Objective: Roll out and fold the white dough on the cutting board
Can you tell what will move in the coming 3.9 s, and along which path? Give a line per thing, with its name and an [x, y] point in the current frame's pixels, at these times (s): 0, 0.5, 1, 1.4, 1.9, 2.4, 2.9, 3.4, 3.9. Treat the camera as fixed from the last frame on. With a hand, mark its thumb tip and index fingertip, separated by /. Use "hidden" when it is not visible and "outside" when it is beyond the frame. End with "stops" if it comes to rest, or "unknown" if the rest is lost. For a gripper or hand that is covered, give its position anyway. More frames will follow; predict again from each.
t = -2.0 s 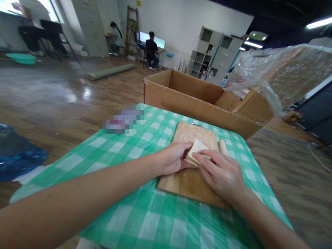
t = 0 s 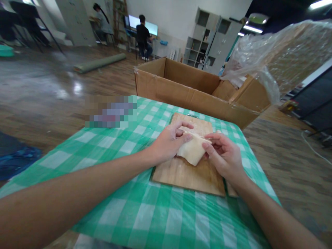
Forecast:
white dough sheet: [192, 147] [194, 147] [192, 152] [192, 154] [194, 156] [195, 158] [196, 160] [196, 160] [200, 157]
left hand: [195, 137]/[194, 130] [195, 138]/[195, 130] [195, 142]/[196, 143] [196, 144]/[196, 141] [197, 146]/[194, 136] [199, 146]/[198, 146] [200, 148]/[199, 145] [199, 149]/[194, 149] [198, 151]/[194, 149]
right hand: [204, 145]/[204, 139] [204, 146]/[204, 141] [204, 150]/[204, 148] [204, 149]/[204, 149] [201, 150]/[201, 150] [203, 149]/[200, 147] [203, 150]/[203, 151] [202, 148]/[200, 147] [209, 144]/[207, 146]

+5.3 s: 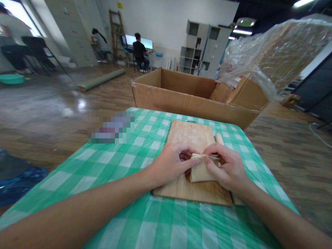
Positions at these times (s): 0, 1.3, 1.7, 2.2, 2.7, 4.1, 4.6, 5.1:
white dough sheet: [201, 169] [196, 171] [197, 170] [198, 170] [192, 159] [196, 171] [200, 164] [201, 168]
left hand: [202, 161]/[201, 158] [198, 156]/[200, 156] [198, 156]/[201, 156] [199, 154]/[200, 159] [192, 146]/[192, 147] [201, 152]/[198, 162] [201, 149]/[201, 155] [199, 147]/[199, 159]
right hand: [205, 160]/[205, 160] [202, 158]/[200, 160] [203, 156]/[200, 159] [199, 158]/[197, 160] [201, 155]/[202, 151] [200, 152]/[201, 165] [203, 147]/[198, 157] [197, 156]/[196, 159]

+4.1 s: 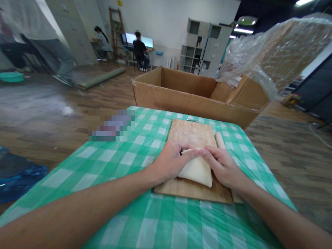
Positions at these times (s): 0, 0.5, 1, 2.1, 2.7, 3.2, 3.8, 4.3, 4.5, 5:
white dough sheet: [197, 169] [201, 162] [201, 166] [188, 147] [188, 151] [185, 156] [186, 155] [186, 150] [187, 149] [186, 156]
left hand: [201, 151]/[198, 161] [202, 148]/[201, 153] [199, 145]/[200, 157] [186, 131]/[187, 140] [185, 128]/[186, 142] [183, 130]/[185, 143] [185, 130]/[186, 144] [183, 129]/[183, 141] [183, 128]/[184, 141] [185, 129]/[188, 142]
right hand: [200, 150]/[202, 164] [203, 145]/[198, 155] [198, 154]/[196, 158] [191, 126]/[187, 141] [189, 129]/[184, 143] [186, 132]/[184, 148] [188, 132]/[184, 146] [193, 127]/[191, 145] [195, 127]/[193, 145] [188, 131]/[188, 148]

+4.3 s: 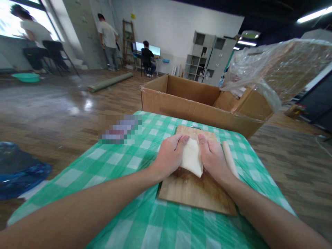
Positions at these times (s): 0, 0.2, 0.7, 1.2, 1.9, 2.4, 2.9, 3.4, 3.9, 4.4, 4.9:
white dough sheet: [191, 157] [192, 156] [191, 163] [192, 162] [193, 159] [193, 150] [196, 143] [194, 146] [195, 142] [195, 145] [198, 146]
left hand: [189, 136]/[188, 148] [190, 136]/[189, 148] [192, 137]/[193, 149] [194, 144]/[197, 154] [202, 149]/[196, 148] [199, 143]/[199, 152] [201, 144]/[197, 147] [194, 140]/[192, 140] [192, 139]/[193, 144] [194, 141]/[194, 146] [193, 138]/[193, 147]
right hand: [199, 135]/[196, 152] [201, 135]/[198, 153] [194, 139]/[193, 155] [188, 144]/[186, 157] [198, 136]/[196, 152] [200, 133]/[194, 149] [203, 134]/[198, 141] [194, 142]/[190, 146] [198, 137]/[195, 146] [196, 140]/[192, 153] [193, 143]/[189, 152]

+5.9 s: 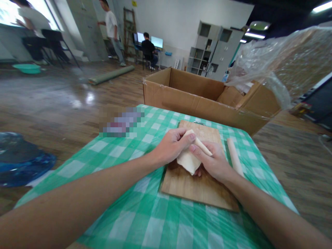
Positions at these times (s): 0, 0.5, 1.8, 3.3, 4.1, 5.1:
white dough sheet: [191, 154] [190, 146] [189, 163] [192, 165] [195, 160] [196, 154]
left hand: [198, 135]/[193, 144] [193, 127]/[187, 139] [196, 137]/[190, 149] [201, 143]/[201, 154] [201, 142]/[198, 154] [198, 137]/[195, 150]
right hand: [189, 147]/[188, 156] [191, 143]/[190, 156] [193, 143]/[191, 159] [199, 141]/[189, 151] [200, 137]/[194, 150] [203, 134]/[196, 152]

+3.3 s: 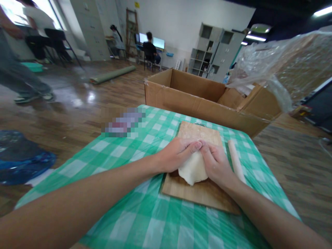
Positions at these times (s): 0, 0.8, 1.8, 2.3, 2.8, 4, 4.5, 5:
white dough sheet: [193, 166] [196, 161] [197, 156] [196, 159] [198, 155] [192, 160] [191, 152] [190, 145]
left hand: [203, 144]/[202, 156] [202, 144]/[199, 155] [200, 139]/[196, 151] [201, 142]/[199, 152] [199, 140]/[195, 151] [197, 138]/[195, 148] [200, 138]/[193, 143] [197, 136]/[193, 138]
right hand: [200, 143]/[190, 152] [202, 138]/[195, 151] [205, 136]/[198, 153] [203, 137]/[196, 151] [205, 135]/[200, 151] [196, 143]/[193, 157] [198, 141]/[195, 155] [198, 139]/[198, 153]

